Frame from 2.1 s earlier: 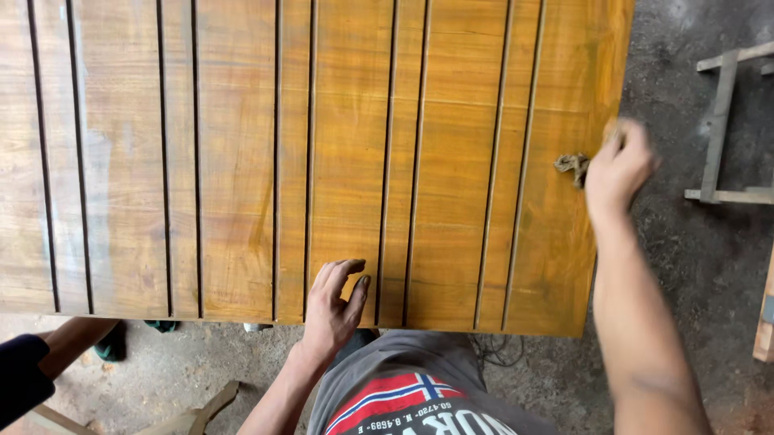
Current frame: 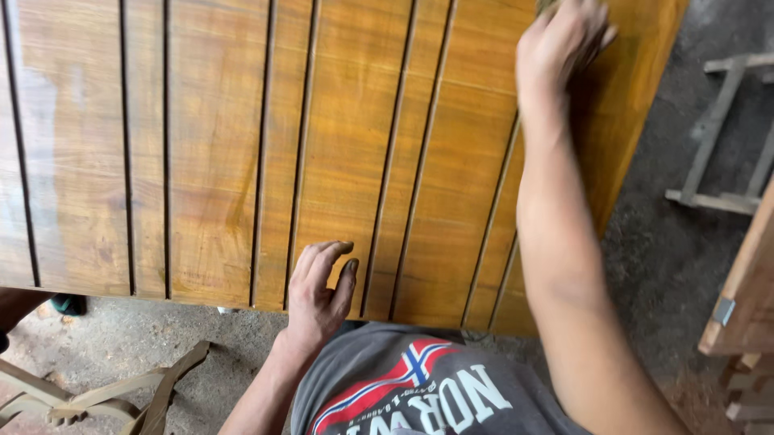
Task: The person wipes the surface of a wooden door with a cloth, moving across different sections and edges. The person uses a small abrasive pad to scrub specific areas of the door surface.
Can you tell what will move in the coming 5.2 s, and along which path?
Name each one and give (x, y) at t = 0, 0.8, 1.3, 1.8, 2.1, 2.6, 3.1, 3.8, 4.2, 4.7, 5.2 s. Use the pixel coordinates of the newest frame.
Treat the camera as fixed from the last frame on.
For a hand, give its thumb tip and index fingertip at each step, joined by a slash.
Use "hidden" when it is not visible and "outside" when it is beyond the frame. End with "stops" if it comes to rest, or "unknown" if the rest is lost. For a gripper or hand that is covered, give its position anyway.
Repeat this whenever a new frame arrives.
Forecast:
small stained brown cloth: hidden (501, 295) (502, 297) (504, 300) (472, 308) (489, 252) (488, 268) (493, 223) (495, 231) (498, 242) (509, 182)
left hand: (349, 265)/(346, 244) (373, 322)/(376, 304) (356, 300)/(354, 283) (355, 317)/(355, 300) (347, 334)/(347, 316) (339, 334)/(338, 316) (338, 324)/(335, 307) (346, 310)/(345, 292) (351, 293)/(348, 275) (355, 303)/(354, 285) (329, 302)/(324, 283)

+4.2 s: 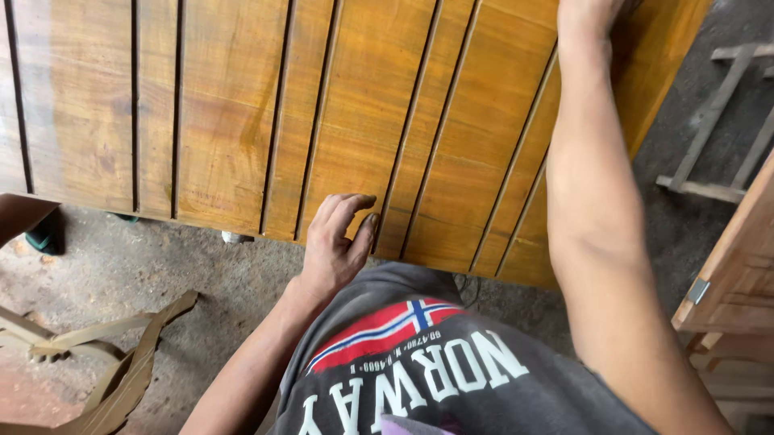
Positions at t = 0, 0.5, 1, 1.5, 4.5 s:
small stained brown cloth: (510, 172) (512, 183) (528, 122) (530, 125) (568, 217)
left hand: (369, 217)/(367, 198) (373, 227)/(373, 209) (345, 225)/(342, 204) (352, 226)/(350, 208) (474, 261)/(477, 242)
right hand: (567, 13)/(565, 11) (511, 184)/(520, 174) (531, 121)/(538, 122) (533, 133)/(537, 126) (531, 245)/(575, 221)

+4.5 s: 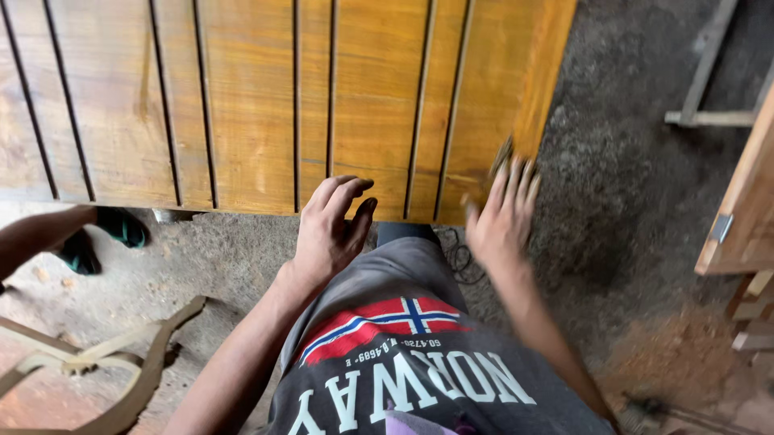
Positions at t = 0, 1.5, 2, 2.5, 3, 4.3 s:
small stained brown cloth: (502, 157) hidden (494, 198) (423, 216) (182, 177) (91, 173)
left hand: (371, 205)/(367, 182) (391, 139)/(385, 112) (400, 219)/(403, 199) (241, 293)/(231, 278) (131, 242)/(108, 241) (6, 213)/outside

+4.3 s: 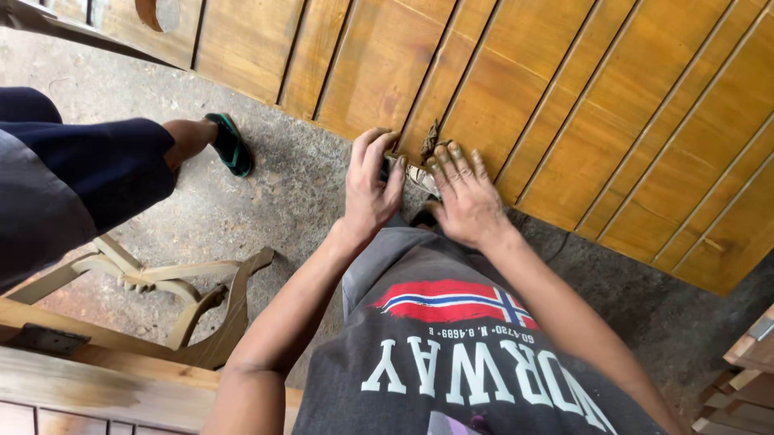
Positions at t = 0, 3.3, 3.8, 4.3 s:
small stained brown cloth: (432, 143) outside (377, 75) hidden
left hand: (398, 164)/(392, 136) outside (386, 151)/(375, 93) outside
right hand: (432, 200)/(440, 157) (556, 161)/(576, 134) (528, 139)/(544, 113) (531, 160)/(547, 136)

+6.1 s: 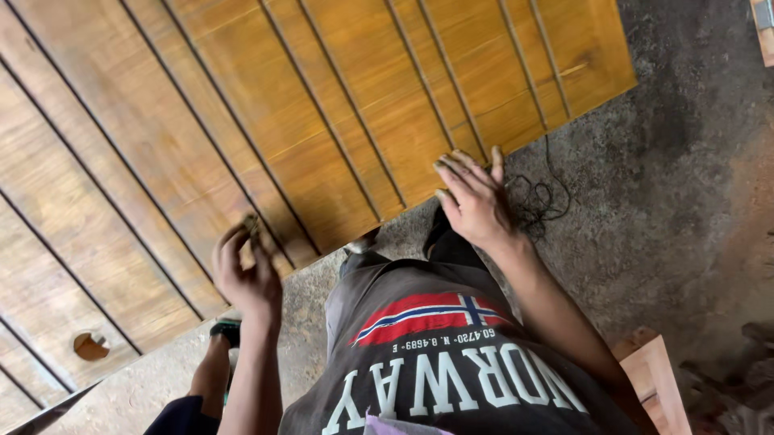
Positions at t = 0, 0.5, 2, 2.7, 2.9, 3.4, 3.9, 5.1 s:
small stained brown cloth: (250, 227) (553, 112) outside outside outside outside outside hidden
left hand: (256, 238)/(251, 230) (548, 123)/(553, 112) outside outside outside outside outside outside
right hand: (437, 188)/(437, 162) (631, 147)/(645, 124) outside outside outside outside outside outside

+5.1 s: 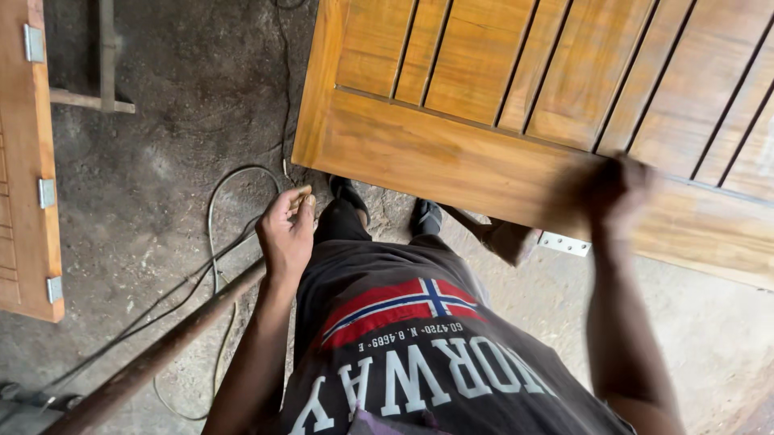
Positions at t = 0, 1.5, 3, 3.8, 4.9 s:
small stained brown cloth: hidden (447, 148) (724, 181) (708, 162) (412, 146)
left hand: (310, 196)/(308, 186) (415, 205)/(410, 193) (441, 222)/(440, 207) (419, 227)/(417, 213) (361, 246)/(354, 233)
right hand: (604, 174)/(600, 173) (437, 194)/(452, 153) (728, 193)/(743, 185) (703, 168)/(699, 161) (421, 172)/(412, 151)

